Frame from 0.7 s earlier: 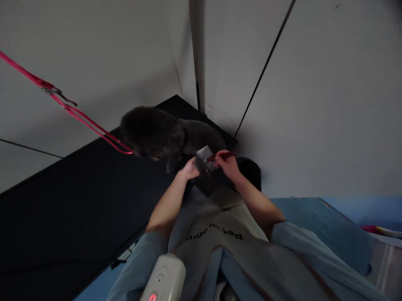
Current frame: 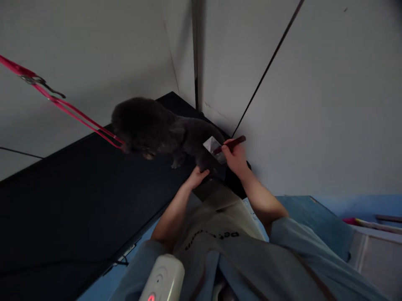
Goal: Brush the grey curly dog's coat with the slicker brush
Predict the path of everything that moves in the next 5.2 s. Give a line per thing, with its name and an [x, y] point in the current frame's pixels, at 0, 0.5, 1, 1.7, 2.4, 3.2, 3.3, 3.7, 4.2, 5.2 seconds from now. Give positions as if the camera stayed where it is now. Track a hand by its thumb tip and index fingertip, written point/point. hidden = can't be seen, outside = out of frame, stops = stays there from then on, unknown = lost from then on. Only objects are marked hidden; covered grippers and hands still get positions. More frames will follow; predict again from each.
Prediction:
red-handled slicker brush: [221, 148] [205, 150] [189, 175] [198, 156] [212, 176] [215, 180] [224, 169] [217, 171] [205, 175] [227, 135]
grey curly dog: [168, 134] [161, 132] [164, 129] [164, 130] [165, 135] [166, 142] [163, 142] [154, 146] [156, 140] [168, 139]
left hand: [211, 171]/[209, 166] [209, 180]/[206, 169] [210, 189]/[214, 179] [208, 191]/[211, 180] unknown
right hand: [218, 150]/[218, 149] [201, 148]/[203, 148] [185, 162]/[189, 157] [193, 160]/[197, 156] [216, 167]/[216, 165] [226, 169]/[225, 167] [229, 167]/[227, 166] [223, 161]/[223, 157] [203, 165]/[208, 162] [238, 135]/[232, 132]

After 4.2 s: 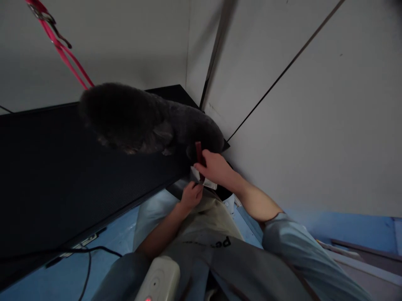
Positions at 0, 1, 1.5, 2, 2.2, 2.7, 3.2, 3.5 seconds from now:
red-handled slicker brush: [200, 167] [228, 134] [196, 173] [201, 168] [198, 178] [205, 177] [209, 173] [205, 183]
grey curly dog: [155, 124] [167, 126] [177, 120] [188, 114] [194, 111] [189, 110] [189, 104] [189, 108]
left hand: [200, 187]/[205, 183] [186, 150]/[188, 147] unknown
right hand: [200, 157]/[205, 155] [239, 134]/[233, 132] [191, 180]/[185, 179] [191, 186]/[186, 183] [196, 189]/[192, 188] [205, 189]/[201, 187] [207, 190]/[203, 190] [208, 189]/[203, 190]

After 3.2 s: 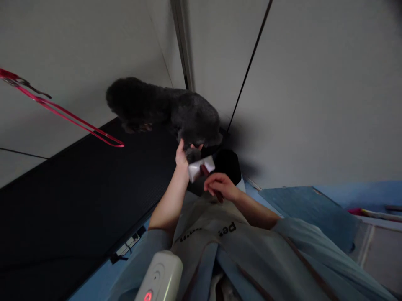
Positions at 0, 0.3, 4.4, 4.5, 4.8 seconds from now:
red-handled slicker brush: [204, 171] [203, 182] [174, 208] [170, 188] [169, 192]
grey curly dog: [170, 110] [172, 114] [155, 134] [153, 130] [149, 131]
left hand: [182, 139]/[195, 139] [182, 140]/[193, 139] [140, 172]/[165, 158] [146, 167]/[167, 157] [129, 176]/[158, 160]
right hand: [205, 189]/[202, 189] [206, 188]/[203, 189] [169, 203]/[176, 209] [166, 195]/[172, 200] [165, 189]/[172, 196]

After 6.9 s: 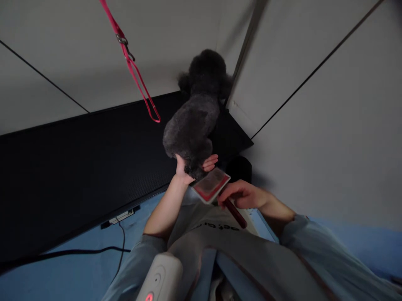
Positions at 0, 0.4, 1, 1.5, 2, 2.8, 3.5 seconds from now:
red-handled slicker brush: [217, 192] [216, 155] [229, 145] [226, 161] [219, 174] [217, 169] [231, 160]
left hand: [178, 147]/[211, 153] [192, 149]/[213, 154] [207, 158]/[215, 157] [207, 161]/[214, 158] [213, 164]/[215, 163] [209, 165]/[213, 163] [211, 156]/[215, 153]
right hand: [232, 205]/[220, 199] [211, 161]/[211, 160] [220, 155]/[222, 154] [228, 160]/[229, 157] [228, 165]/[227, 162] [222, 162]/[222, 160] [237, 158]/[236, 157]

